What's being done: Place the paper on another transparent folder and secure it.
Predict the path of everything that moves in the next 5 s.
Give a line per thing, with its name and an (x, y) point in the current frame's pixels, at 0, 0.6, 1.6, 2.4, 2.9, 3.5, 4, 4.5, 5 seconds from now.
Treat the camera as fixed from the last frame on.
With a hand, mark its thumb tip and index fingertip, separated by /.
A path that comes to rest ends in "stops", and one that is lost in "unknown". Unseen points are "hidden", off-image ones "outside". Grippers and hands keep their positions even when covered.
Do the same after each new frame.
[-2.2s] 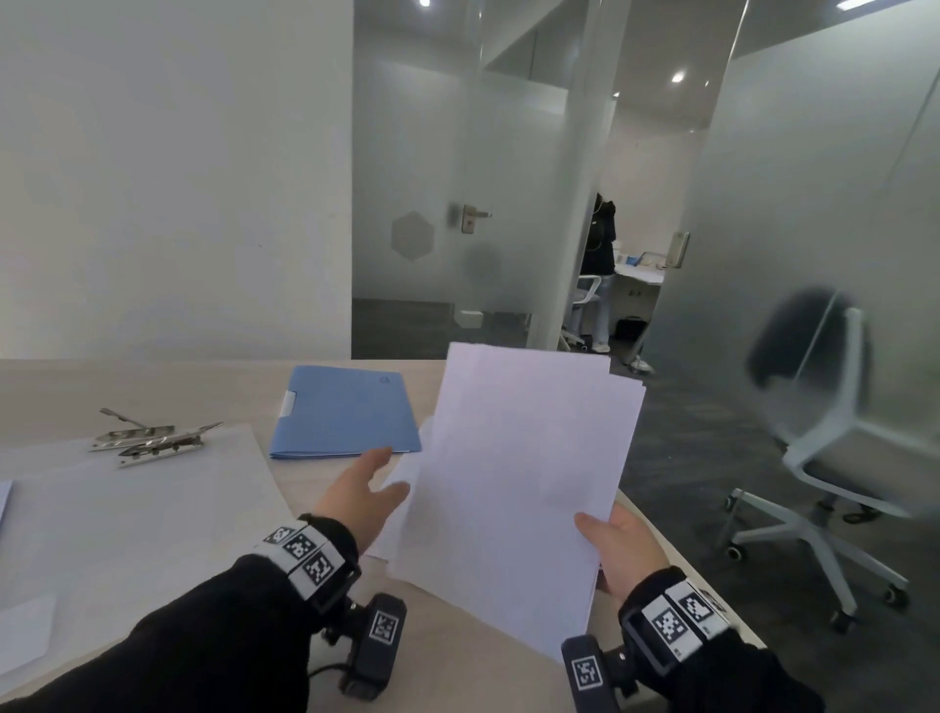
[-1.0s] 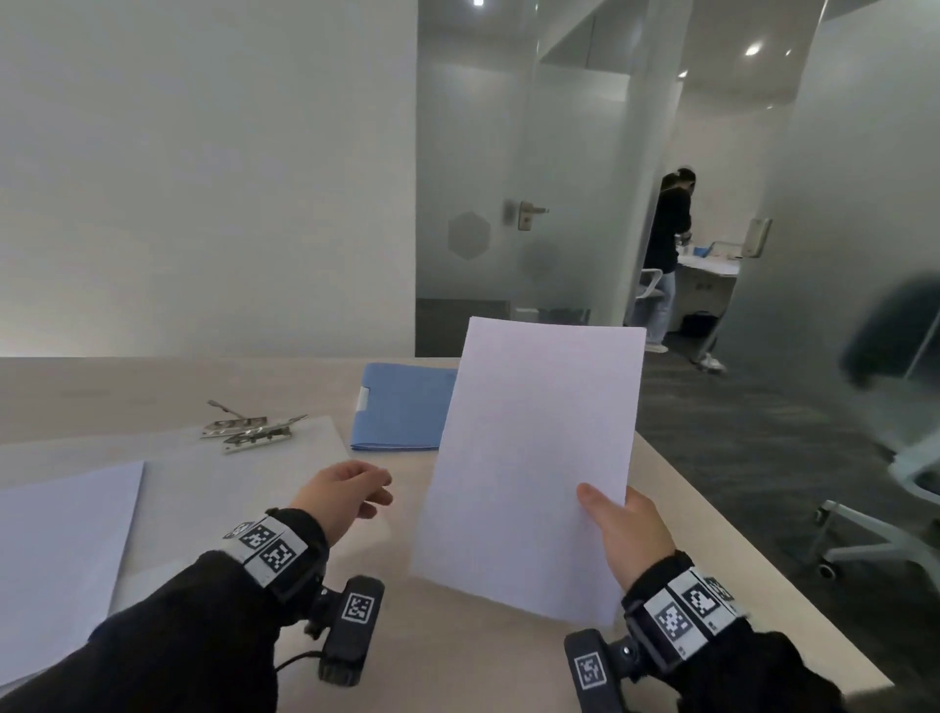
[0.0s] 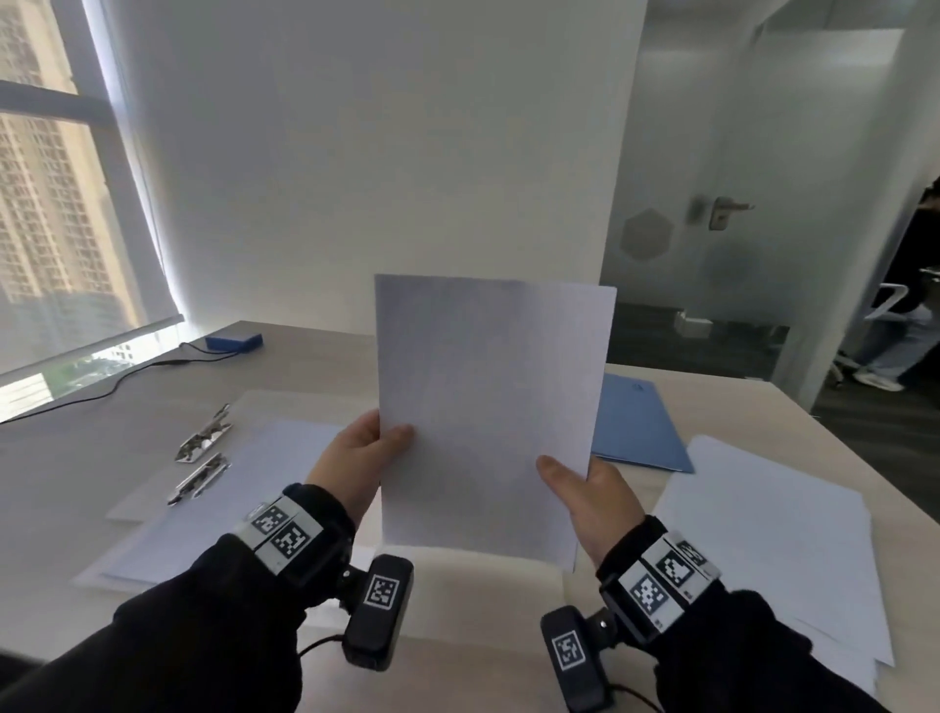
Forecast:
white paper stack: (488, 419) (463, 558) (464, 538) (455, 546) (447, 543) (460, 539) (460, 539) (460, 539) (532, 460)
transparent clip folder: (323, 507) (323, 507) (323, 507) (323, 507) (323, 507) (323, 507) (323, 507) (323, 507) (436, 468)
left hand: (409, 431)/(421, 417) (389, 522)/(381, 513) (396, 471)/(396, 483) (376, 486)/(390, 469) (378, 485)/(389, 467) (383, 481)/(391, 469) (385, 482)/(389, 471) (385, 487)/(390, 479) (422, 461)/(444, 461)
right hand: (541, 456)/(530, 455) (542, 540)/(542, 538) (540, 503)/(537, 506) (508, 416)/(508, 416) (465, 444)/(462, 424) (459, 458)/(460, 425) (573, 499)/(561, 489) (538, 544)/(519, 554) (617, 503)/(590, 467)

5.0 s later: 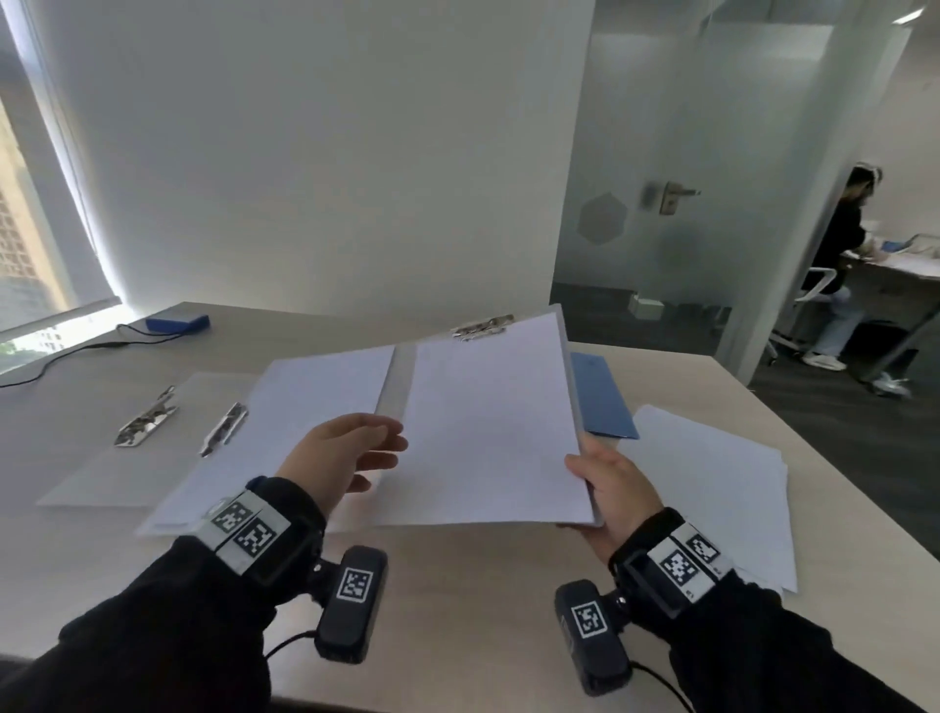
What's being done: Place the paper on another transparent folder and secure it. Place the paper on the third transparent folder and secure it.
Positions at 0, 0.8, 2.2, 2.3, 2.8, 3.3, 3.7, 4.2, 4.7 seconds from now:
white paper stack: (485, 426) (568, 431) hidden hidden hidden hidden hidden hidden hidden
white paper stack: (720, 485) (720, 485) (720, 485) (720, 485) (720, 485) (705, 491) (724, 506) (730, 516) (780, 508)
transparent clip folder: (389, 434) (507, 402) (546, 377) stops
left hand: (377, 431)/(399, 429) (468, 453)/(475, 406) (501, 413)/(502, 408) (534, 439)/(544, 430) (611, 505)/(597, 466) (608, 509)/(598, 465) (613, 517)/(612, 472) (621, 530)/(623, 479) (630, 508)/(612, 467)
right hand: (563, 462)/(539, 430) (640, 474)/(625, 445) (688, 456)/(671, 452) (709, 463)/(698, 458) (816, 526)/(804, 515) (820, 534)/(803, 532) (816, 539)/(796, 545) (781, 530)/(784, 548) (823, 544)/(808, 531)

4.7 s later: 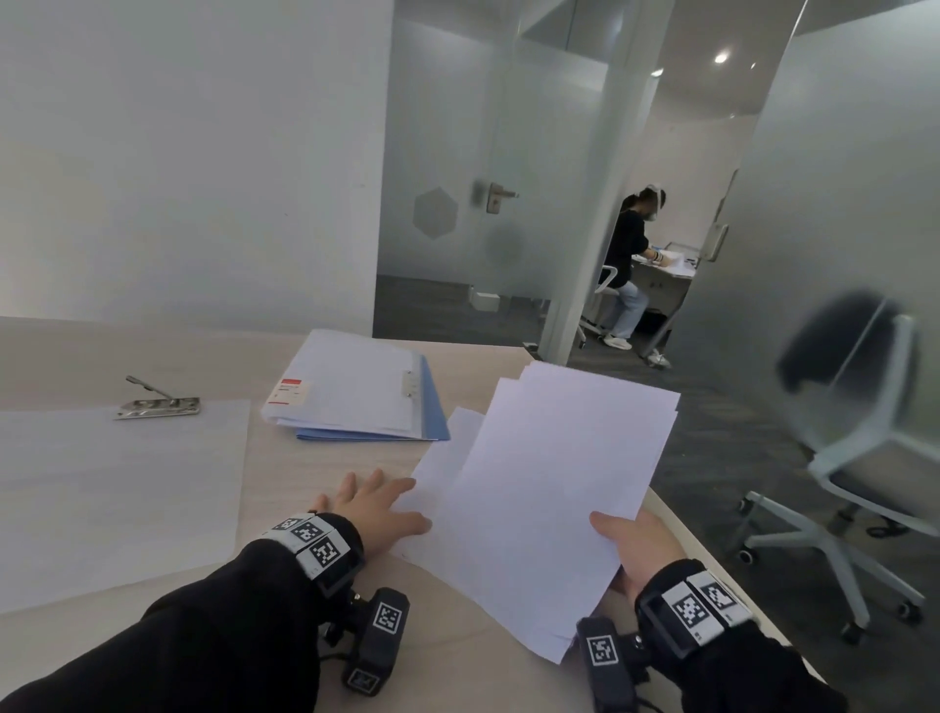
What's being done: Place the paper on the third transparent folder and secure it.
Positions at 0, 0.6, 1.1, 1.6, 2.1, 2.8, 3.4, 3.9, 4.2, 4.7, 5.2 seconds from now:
white paper stack: (552, 500) (541, 465) (522, 464) (511, 475) (436, 453) (223, 441) outside outside outside outside outside
left hand: (428, 521)/(415, 478) (441, 439)/(456, 436) (424, 468)/(439, 448) (412, 479)/(428, 461) (217, 467)/(220, 467) outside outside outside outside outside outside
right hand: (589, 522)/(579, 513) (585, 493)/(575, 482) (544, 504)/(541, 499) (540, 519)/(534, 508) (488, 508)/(475, 499) (259, 502)/(249, 492) outside outside outside outside outside

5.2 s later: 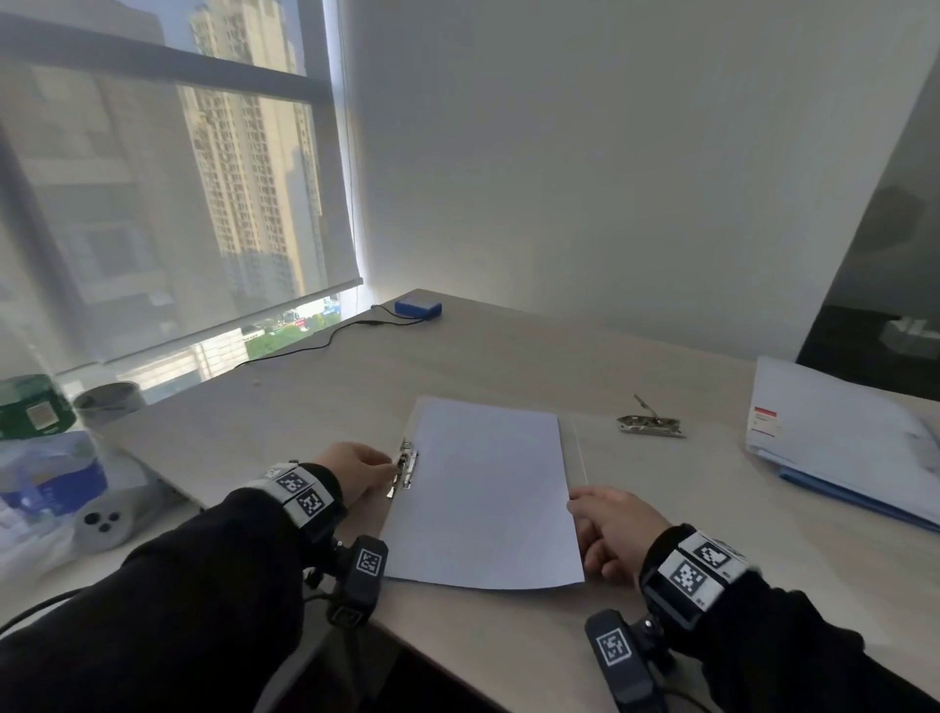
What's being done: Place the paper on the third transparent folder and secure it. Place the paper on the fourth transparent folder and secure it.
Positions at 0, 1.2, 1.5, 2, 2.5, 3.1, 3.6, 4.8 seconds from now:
white paper stack: (485, 492) (470, 466) stops
left hand: (395, 469)/(392, 466) (666, 499)/(676, 508) outside outside outside outside outside (699, 477)/(711, 487)
right hand: (569, 501)/(565, 493) (739, 540)/(713, 536) outside outside unknown

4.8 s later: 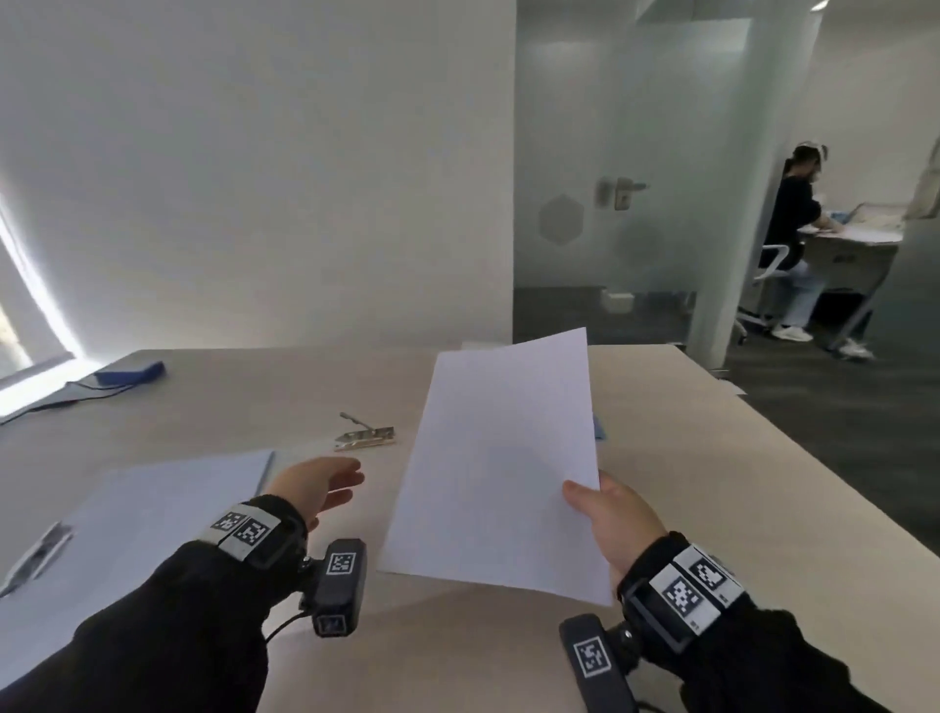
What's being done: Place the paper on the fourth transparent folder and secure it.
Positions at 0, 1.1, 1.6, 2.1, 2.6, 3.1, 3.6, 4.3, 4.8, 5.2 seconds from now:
white paper stack: (502, 470) (505, 445) (417, 477) (315, 564) (332, 565) (339, 554) (335, 553) (340, 557) (330, 563) (340, 554)
left hand: (350, 460)/(367, 465) (366, 420)/(362, 422) (355, 461)/(361, 464) (241, 555)/(245, 557) (265, 542)/(254, 545) (288, 499)/(279, 518) (273, 497)/(272, 496) (281, 492)/(276, 477) stops
right hand: (563, 485)/(550, 479) (549, 466)/(538, 462) (474, 488)/(463, 484) (422, 507)/(417, 515) (431, 500)/(429, 509) (445, 483)/(442, 489) (438, 477)/(438, 481) (411, 431)/(416, 438) (351, 436)/(348, 418) (341, 461)/(338, 451)

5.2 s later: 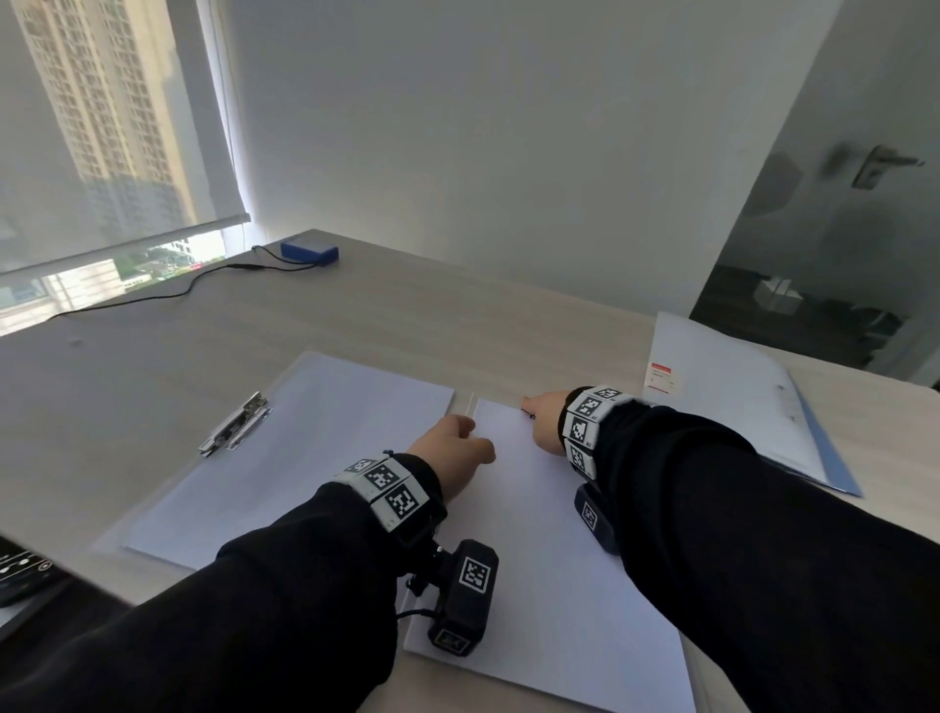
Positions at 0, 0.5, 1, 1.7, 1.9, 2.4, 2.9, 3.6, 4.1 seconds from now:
white paper stack: (301, 456) (301, 456) (301, 456) (488, 404) (596, 381) (782, 329) hidden hidden hidden
white paper stack: (543, 551) (543, 551) (543, 551) (695, 450) (834, 444) (916, 547) hidden hidden hidden
transparent clip folder: (444, 507) (444, 507) (444, 507) (589, 452) (721, 421) (887, 520) (920, 504) (825, 375) (793, 398)
left hand: (488, 447)/(470, 418) (488, 449)/(472, 421) (489, 450)/(468, 422) (515, 428)/(537, 431) (533, 423)/(541, 486) (802, 492)/(685, 434) (708, 497)/(705, 469) (721, 381)/(706, 359) (696, 392)/(666, 365)
right hand: (543, 424)/(530, 407) (670, 467)/(653, 449) (718, 500)/(693, 498) (792, 544)/(763, 502) (919, 557)/(900, 505) outside outside/(929, 547) (873, 437)/(857, 423) (851, 442)/(886, 425)

